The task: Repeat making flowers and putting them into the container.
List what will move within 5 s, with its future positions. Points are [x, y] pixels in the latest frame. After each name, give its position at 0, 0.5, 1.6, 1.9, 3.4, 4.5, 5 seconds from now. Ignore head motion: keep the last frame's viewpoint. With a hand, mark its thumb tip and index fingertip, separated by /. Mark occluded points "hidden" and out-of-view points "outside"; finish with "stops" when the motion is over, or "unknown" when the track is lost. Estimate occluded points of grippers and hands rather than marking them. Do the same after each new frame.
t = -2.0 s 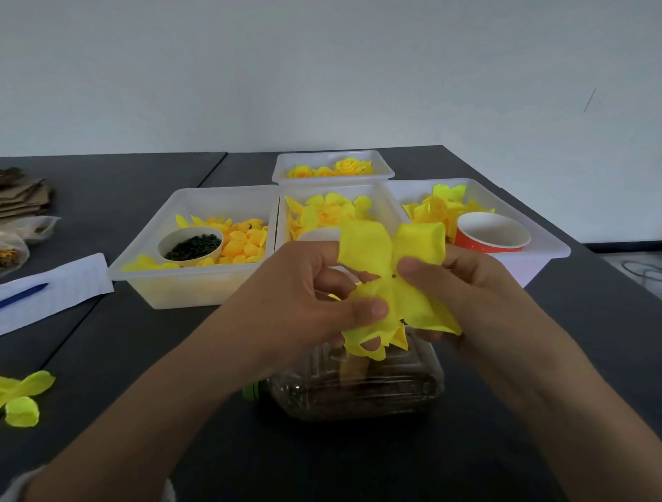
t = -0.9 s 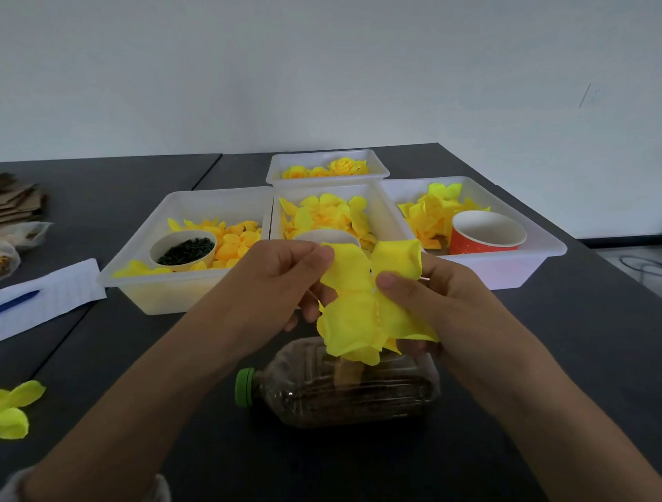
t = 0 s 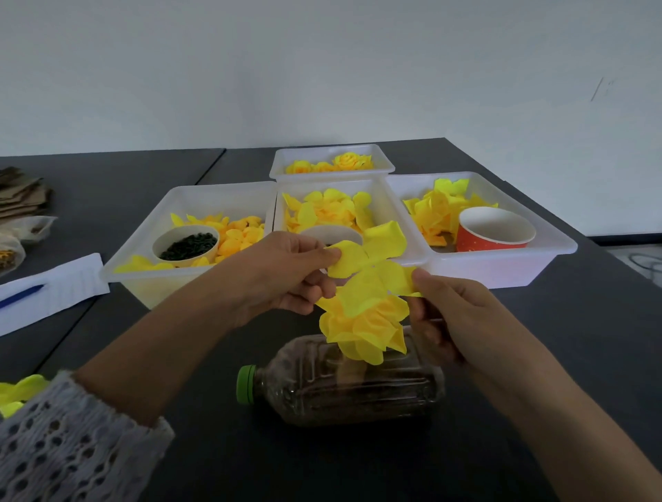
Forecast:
large yellow four-petal fabric layer: [372, 264] [373, 259] [378, 257] [374, 257] [367, 309] hidden hidden
yellow fabric rose: [364, 328] [364, 328] [364, 328] [364, 328] [364, 328] [381, 317] [380, 321]
left hand: [343, 250]/[344, 269] [344, 239]/[335, 268] [350, 230]/[343, 251] [347, 232]/[337, 250] [334, 280]/[320, 301] [367, 332]/[396, 300] [365, 341]/[386, 310]
right hand: [410, 271]/[418, 323] [414, 261]/[426, 314] [414, 267]/[419, 317] [403, 268]/[409, 322] [397, 309]/[406, 350] [442, 279]/[443, 324] [370, 182]/[368, 193]

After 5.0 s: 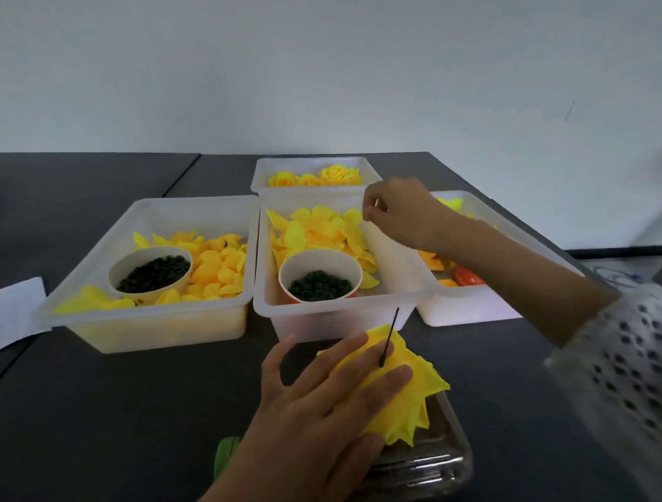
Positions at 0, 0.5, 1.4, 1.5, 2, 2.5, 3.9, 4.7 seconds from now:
yellow fabric rose: [397, 386] [394, 384] [392, 393] [393, 394] [393, 400] [392, 401] [393, 400] [376, 398]
green star-shaped calyx: hidden hidden hidden hidden [491, 253] [486, 219] [381, 358] [383, 368]
left hand: [381, 414]/[400, 367] [388, 403]/[403, 375] [384, 417]/[405, 361] [382, 418]/[404, 361] [379, 413]/[403, 360] [381, 414]/[403, 360] [384, 421]/[404, 363] [268, 321]/[310, 313]
right hand: [371, 205]/[367, 217] [479, 263]/[477, 266] [479, 247]/[473, 249] [480, 246]/[481, 253] [501, 250]/[488, 249] [502, 216]/[499, 219] [391, 328]/[400, 324] [370, 357]/[377, 363]

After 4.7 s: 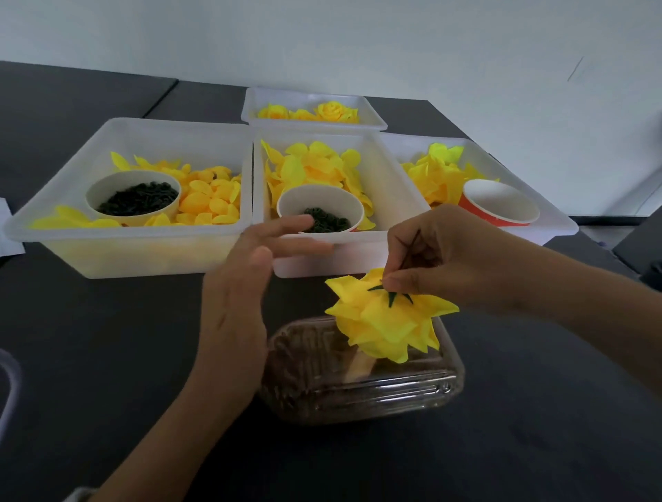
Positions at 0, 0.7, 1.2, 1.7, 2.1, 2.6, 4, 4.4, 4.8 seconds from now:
yellow fabric rose: [389, 316] [374, 310] [485, 107] [418, 192] [383, 195] [368, 201] [346, 196] [345, 196] [347, 188]
green star-shaped calyx: [392, 292] [379, 295] hidden hidden hidden hidden hidden hidden hidden
left hand: [272, 245]/[317, 239] [319, 262]/[342, 270] [333, 189]/[362, 210] [425, 164]/[420, 137] [400, 150]/[395, 137] [360, 129]/[381, 136] [342, 145]/[353, 134] [336, 136]/[361, 137] [327, 120]/[369, 131]
right hand: [379, 282]/[387, 287] [371, 291]/[382, 298] [552, 12]/[555, 26] [435, 142]/[390, 137] [497, 119]/[493, 99] [375, 173]/[386, 106] [389, 132]/[387, 104] [352, 190]/[340, 120] [335, 223]/[340, 63]

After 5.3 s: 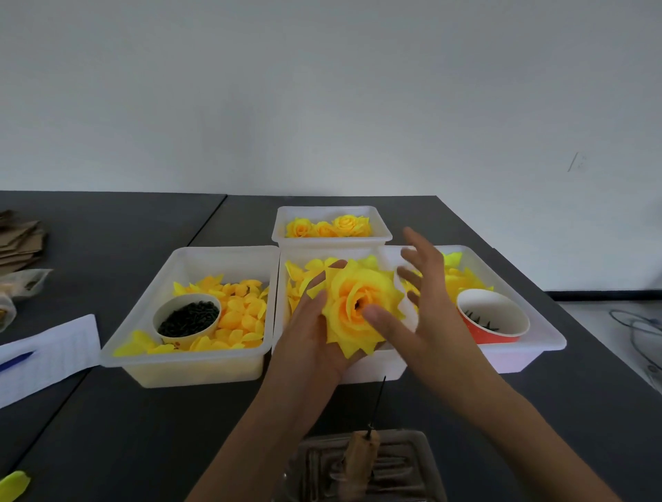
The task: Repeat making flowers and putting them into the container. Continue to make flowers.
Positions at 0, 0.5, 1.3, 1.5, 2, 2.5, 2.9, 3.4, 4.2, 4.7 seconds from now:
yellow fabric rose: [359, 305] [380, 318] [323, 229] stops
small dark green plastic flower core: hidden hidden hidden hidden hidden hidden hidden [307, 300] [390, 367] [370, 435]
left hand: [347, 292]/[336, 271] [353, 284]/[347, 251] [221, 259]/[229, 246] [205, 267]/[221, 261] [188, 313]/[184, 308] [192, 313]/[184, 304] [189, 301]/[182, 301] [304, 300]/[311, 302] [391, 367]/[398, 368] [385, 421]/[383, 422]
right hand: [358, 307]/[401, 228] [374, 293]/[365, 292] [347, 202]/[355, 211] [361, 235]/[360, 241] [486, 373]/[466, 368] [478, 413]/[460, 406] [472, 416]/[455, 414] stops

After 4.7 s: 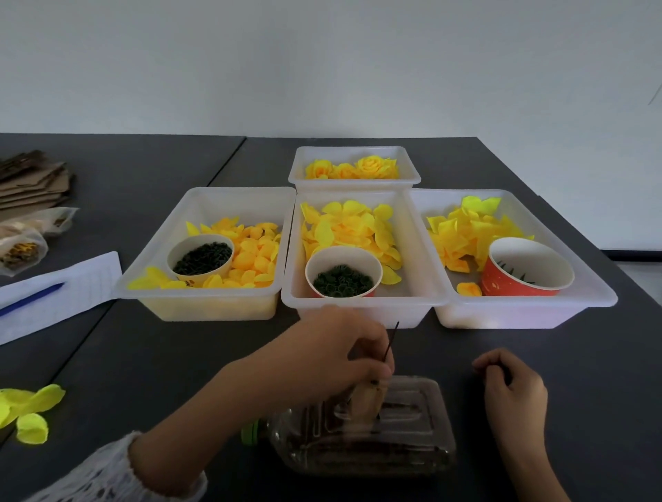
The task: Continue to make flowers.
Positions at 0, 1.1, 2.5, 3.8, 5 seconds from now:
small yellow four-petal fabric layer: hidden hidden [400, 270] [393, 319] [375, 374]
left hand: [394, 367]/[391, 367] [265, 284]/[274, 275] [391, 267]/[400, 237] [350, 301]/[353, 307] [316, 347]/[331, 343]
right hand: [493, 370]/[472, 367] [493, 369]/[471, 365] [404, 262]/[414, 268] [416, 331]/[424, 333] [414, 399]/[420, 402]

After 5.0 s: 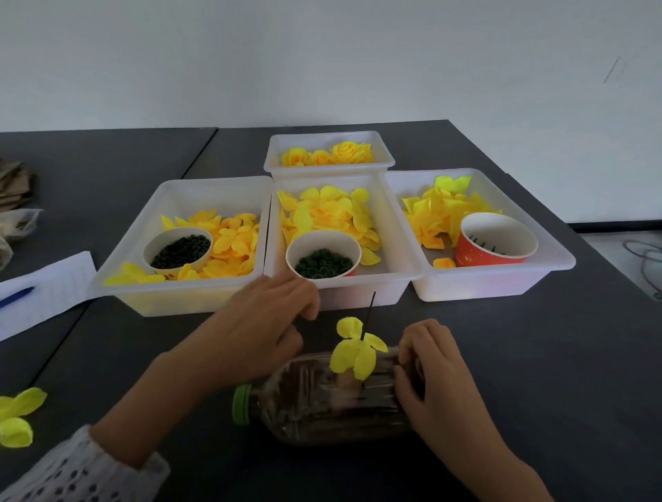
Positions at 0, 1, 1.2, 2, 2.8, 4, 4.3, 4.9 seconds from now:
round green plastic petal retainer: hidden hidden hidden [320, 237] [379, 287] [374, 292] [370, 303] [362, 333]
left hand: [300, 326]/[314, 320] [392, 358]/[398, 356] [394, 354]/[393, 356] [394, 355]/[395, 359] [391, 358]/[398, 362] [393, 357]/[394, 361] [390, 353]/[385, 360] [394, 355]/[401, 337]
right hand: [396, 367]/[400, 367] [322, 251]/[312, 259] [322, 266]/[311, 260] [325, 235]/[339, 251] [379, 282]/[389, 304] [387, 286]/[393, 308] [376, 298]/[387, 314] [354, 315]/[365, 330]

